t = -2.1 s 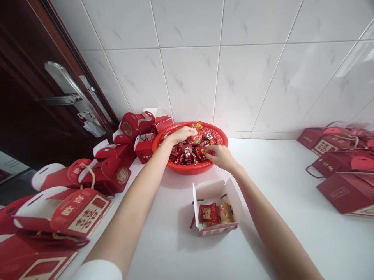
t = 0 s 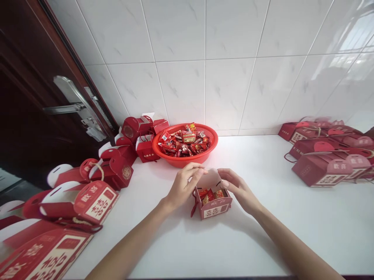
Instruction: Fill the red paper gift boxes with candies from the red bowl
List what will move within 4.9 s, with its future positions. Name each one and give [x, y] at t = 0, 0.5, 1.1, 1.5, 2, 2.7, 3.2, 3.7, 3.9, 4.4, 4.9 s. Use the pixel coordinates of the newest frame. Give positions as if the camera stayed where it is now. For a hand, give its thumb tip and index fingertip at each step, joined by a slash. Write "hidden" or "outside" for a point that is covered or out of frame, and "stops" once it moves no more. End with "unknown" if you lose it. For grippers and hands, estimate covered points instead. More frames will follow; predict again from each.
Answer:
red gift box with rectangular cream label: [213, 198] [209, 202] [209, 201] [209, 202] [208, 199] [208, 194] [207, 194] [210, 187] [209, 182] [203, 187] [203, 187]
left hand: [202, 170]/[209, 175] [208, 182]/[213, 176] [205, 179]/[204, 163] [207, 188]/[212, 182] [207, 187]/[207, 173] [205, 180]/[196, 170] [183, 171]/[186, 164] [201, 172]/[199, 162] [201, 171]/[199, 161] [199, 175]/[199, 178] [201, 175]/[199, 177]
right hand: [220, 181]/[214, 175] [214, 189]/[209, 179] [215, 188]/[211, 176] [214, 188]/[211, 177] [218, 180]/[217, 185] [212, 186]/[210, 185] [213, 184]/[213, 184] [201, 167]/[200, 166] [196, 168]/[194, 164] [198, 169]/[193, 161] [196, 178]/[188, 167]

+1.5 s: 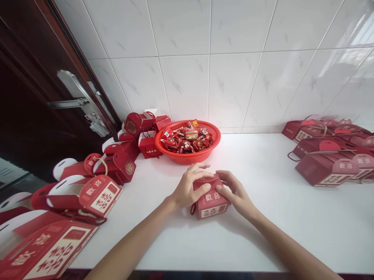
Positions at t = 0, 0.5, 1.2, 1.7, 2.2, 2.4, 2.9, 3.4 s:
red gift box with rectangular cream label: [210, 198] [210, 196] [210, 191] [210, 190] [212, 184] [212, 178] [205, 183] [205, 183]
left hand: [210, 184]/[215, 178] [209, 184]/[209, 169] [207, 177]/[199, 166] [186, 167]/[189, 160] [204, 169]/[202, 159] [204, 167]/[202, 158] [201, 172]/[201, 174] [203, 171]/[202, 173]
right hand: [217, 184]/[214, 174] [221, 177]/[219, 181] [214, 182]/[212, 182] [216, 180]/[215, 180] [204, 163]/[203, 162] [200, 165]/[198, 160] [201, 165]/[196, 157] [200, 174]/[191, 163]

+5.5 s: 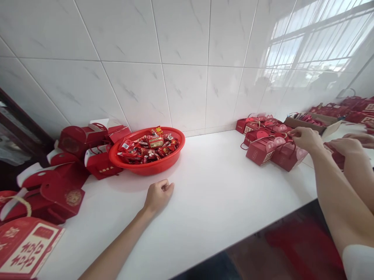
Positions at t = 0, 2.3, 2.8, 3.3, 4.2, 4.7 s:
red gift box with round gold emblem: [102, 163] [100, 171] [95, 191] [161, 188] [159, 191] [165, 197]
left hand: [172, 185]/[162, 193] [93, 171]/[104, 162] [82, 182]/[104, 174] [155, 181]/[169, 186] [136, 206]/[159, 179] [149, 205]/[164, 177]

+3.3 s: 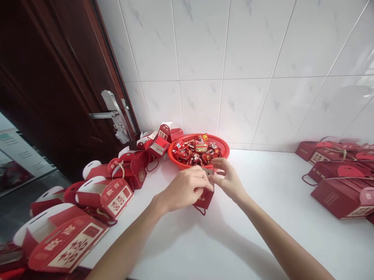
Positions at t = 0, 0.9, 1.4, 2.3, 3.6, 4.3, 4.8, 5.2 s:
red gift box with round gold emblem: [202, 191] [198, 193] [203, 201] [204, 197] [199, 204] stops
left hand: [201, 184]/[212, 195] [182, 199]/[203, 183] [191, 203]/[206, 182] [205, 179]/[212, 180] [192, 151]/[195, 145] [197, 159]/[205, 159] [199, 148]/[203, 147] [201, 137]/[203, 136]
right hand: [209, 176]/[211, 164] [213, 198]/[202, 177] [220, 195]/[213, 185] [213, 162]/[212, 157] [210, 165]/[216, 172] stops

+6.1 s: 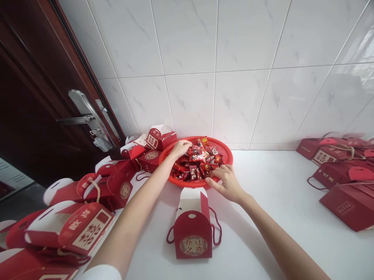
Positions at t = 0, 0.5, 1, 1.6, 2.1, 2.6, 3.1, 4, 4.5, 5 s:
red and white wrapped candy: hidden hidden hidden hidden hidden [198, 159] [197, 157] [215, 161] [209, 163] [209, 163]
left hand: [191, 145]/[193, 147] [194, 152]/[191, 143] [191, 152]/[190, 159] [197, 171]/[192, 166] [195, 169]/[198, 166] [205, 156]/[201, 158] [206, 151]/[203, 157] [215, 161]/[216, 160] [203, 161]/[207, 155] [206, 163]/[205, 163]
right hand: [205, 177]/[213, 184] [205, 177]/[213, 184] [205, 177]/[213, 184] [206, 177]/[213, 184] [205, 177]/[213, 184] [205, 177]/[215, 185] [205, 176]/[213, 184] [216, 163]/[217, 166] [213, 166]/[214, 160] [212, 167]/[214, 160]

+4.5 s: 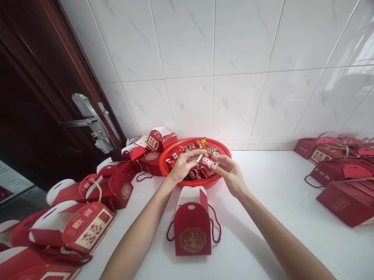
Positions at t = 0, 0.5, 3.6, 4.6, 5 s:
small red wrapped candy: hidden hidden hidden [195, 157] [203, 163]
left hand: [203, 160]/[206, 154] [205, 162]/[204, 163] [192, 168]/[196, 160] [196, 163]/[196, 162] [201, 162]/[202, 153]
right hand: [212, 165]/[213, 159] [211, 166]/[213, 159] [207, 181]/[201, 181] [207, 181]/[202, 182] [205, 168]/[206, 159]

